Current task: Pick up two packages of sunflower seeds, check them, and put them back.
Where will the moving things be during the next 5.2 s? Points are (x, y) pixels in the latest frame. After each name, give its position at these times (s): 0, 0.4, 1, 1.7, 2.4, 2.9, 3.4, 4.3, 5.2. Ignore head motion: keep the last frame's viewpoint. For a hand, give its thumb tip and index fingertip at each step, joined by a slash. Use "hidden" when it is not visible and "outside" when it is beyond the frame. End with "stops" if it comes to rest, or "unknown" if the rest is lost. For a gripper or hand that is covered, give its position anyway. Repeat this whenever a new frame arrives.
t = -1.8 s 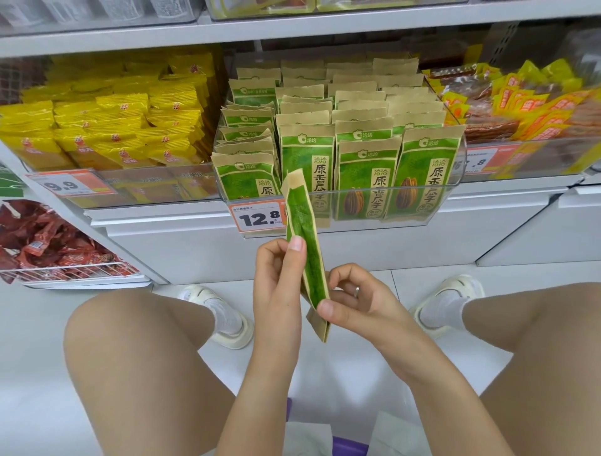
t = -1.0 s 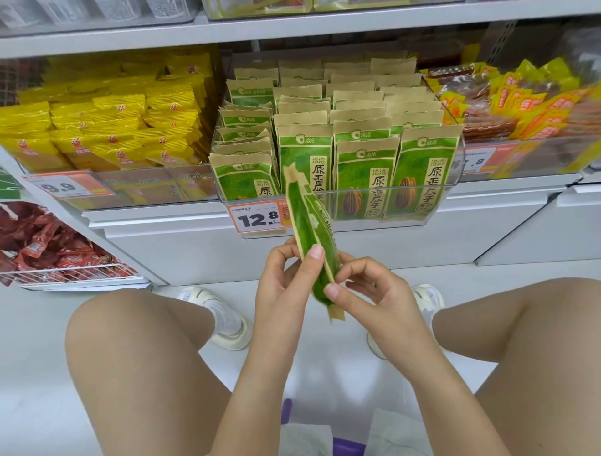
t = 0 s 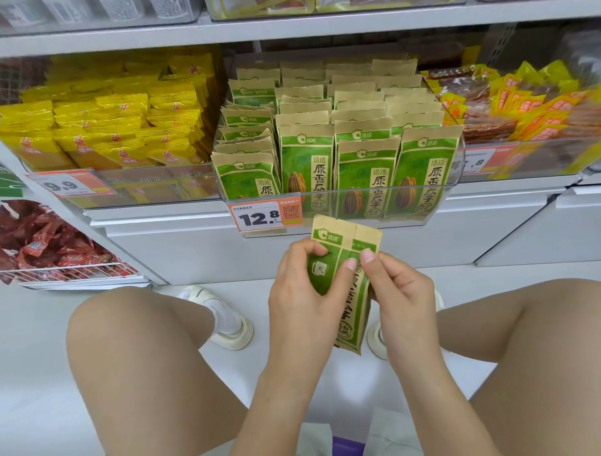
green sunflower seed packet: (342, 282) (340, 285) (333, 284) (329, 248) (299, 191) (286, 189) (300, 142) (310, 111) (308, 168)
left hand: (352, 257)/(330, 249) (327, 252)/(332, 258) (351, 264)/(325, 251) (356, 263)/(315, 211) (315, 197)/(303, 178) (287, 183)/(299, 180) (296, 146)/(288, 130) (305, 128)/(292, 98) (296, 143)/(279, 140)
right hand: (366, 248)/(349, 274) (349, 250)/(336, 266) (351, 260)/(340, 263) (347, 258)/(348, 245) (331, 251)/(316, 214) (329, 232)/(312, 207) (321, 185)/(326, 156) (323, 131)/(339, 127) (314, 158)/(331, 147)

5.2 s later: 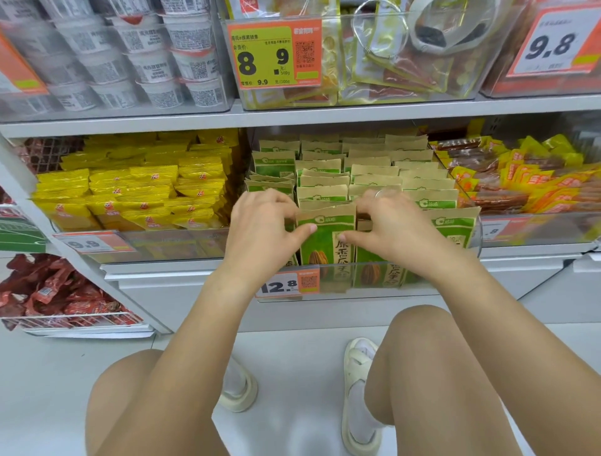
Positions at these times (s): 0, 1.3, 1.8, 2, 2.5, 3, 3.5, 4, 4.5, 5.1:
green sunflower seed packet: (328, 243) (297, 233) stops
green sunflower seed packet: (279, 147) (279, 147) (275, 162) (274, 168) (272, 166) (263, 133) (260, 162) (237, 166) (244, 174) (226, 147)
left hand: (316, 218)/(299, 213) (291, 157)/(271, 189) (283, 172)/(284, 190) (284, 174)/(283, 185) (278, 173)/(284, 174) (264, 160)/(254, 135) (241, 159)/(258, 155) (235, 157)/(222, 149) (236, 172)/(239, 179) (213, 148)/(219, 159)
right hand: (333, 232)/(349, 221) (295, 161)/(295, 162) (286, 157)/(284, 147) (291, 152)/(289, 152) (292, 150)/(290, 151) (283, 86)/(287, 67) (282, 130)/(263, 139) (249, 146)/(241, 134) (250, 130)/(247, 152) (238, 142)/(233, 156)

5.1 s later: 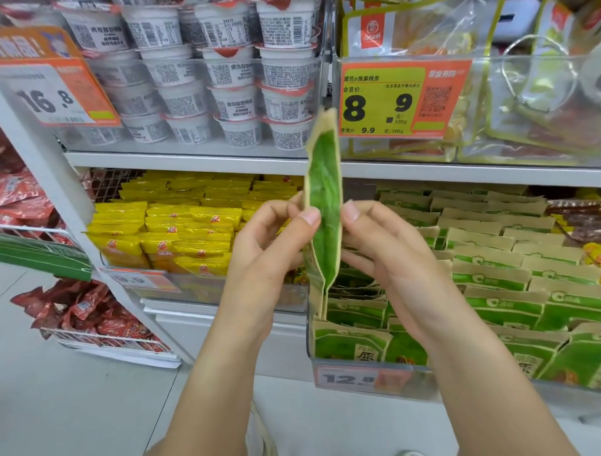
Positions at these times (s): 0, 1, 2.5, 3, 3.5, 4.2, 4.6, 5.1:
green sunflower seed packet: (324, 214) (295, 195) (346, 278) (339, 284) (323, 275) (329, 274) (339, 240) (281, 197)
left hand: (313, 220)/(308, 223) (313, 206)/(308, 191) (349, 238)/(334, 244) (336, 232)/(330, 245) (318, 215)/(324, 231) (335, 222)/(326, 240) (349, 265)/(309, 236) (283, 213)/(273, 209)
right hand: (343, 212)/(322, 218) (318, 254)/(332, 215) (378, 204)/(340, 230) (371, 208)/(342, 246) (346, 232)/(328, 226) (341, 228)/(338, 241) (366, 203)/(359, 219) (315, 249)/(304, 258)

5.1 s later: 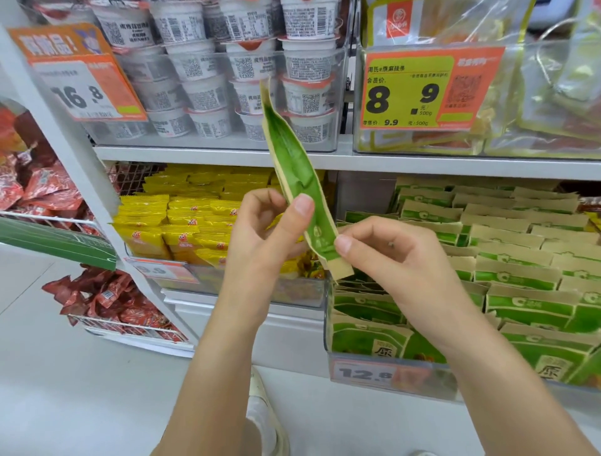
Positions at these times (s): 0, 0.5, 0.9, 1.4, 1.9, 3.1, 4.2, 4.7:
green sunflower seed packet: (302, 188) (281, 208) (345, 227) (354, 179) (402, 213) (356, 198) stops
left hand: (304, 204)/(293, 201) (310, 209)/(305, 182) (345, 230)/(360, 214) (335, 206)/(330, 185) (371, 228)/(349, 171) (359, 248)/(335, 208) stops
right hand: (336, 241)/(324, 250) (321, 260)/(316, 260) (385, 206)/(364, 195) (397, 205)/(399, 173) (410, 226)/(396, 180) (390, 226)/(372, 205) (381, 204)/(383, 208) (367, 219)/(365, 178)

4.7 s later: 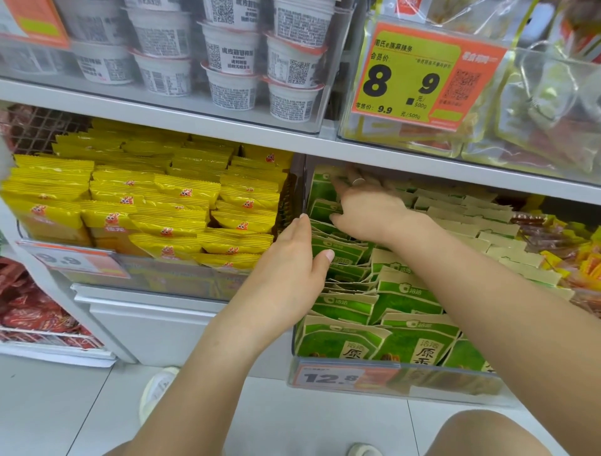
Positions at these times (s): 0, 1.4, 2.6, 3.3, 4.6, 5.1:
green sunflower seed packet: (324, 212) (311, 166) (190, 123) (405, 212) (454, 227) (453, 237)
left hand: (330, 245)/(307, 202) (319, 189)/(311, 161) (235, 162)/(223, 142) (384, 220)/(377, 190) (435, 264)/(394, 236) (422, 297)/(390, 244)
right hand: (333, 215)/(333, 172) (464, 159)/(404, 193) (283, 182)/(291, 168) (425, 173)/(382, 191) (519, 174)/(438, 188) (479, 188)/(451, 191)

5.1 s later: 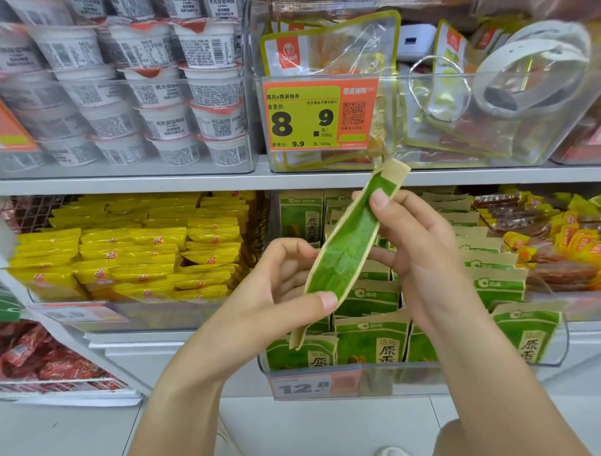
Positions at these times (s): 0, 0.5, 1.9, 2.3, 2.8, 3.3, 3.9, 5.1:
green sunflower seed packet: (347, 249) (326, 204) (307, 259) (294, 270) (294, 271) (283, 246) (310, 245) (310, 247)
left hand: (327, 305)/(321, 259) (300, 257)/(292, 252) (291, 241)/(289, 205) (302, 237)/(282, 221) (285, 229)/(284, 236) (289, 244)/(275, 214) (317, 299)/(310, 203) (287, 222)/(336, 234)
right hand: (373, 201)/(359, 205) (326, 254)/(319, 225) (343, 217)/(317, 226) (328, 227)/(296, 242) (323, 232)/(292, 237) (304, 262)/(282, 236) (316, 239)/(307, 200) (344, 221)/(344, 200)

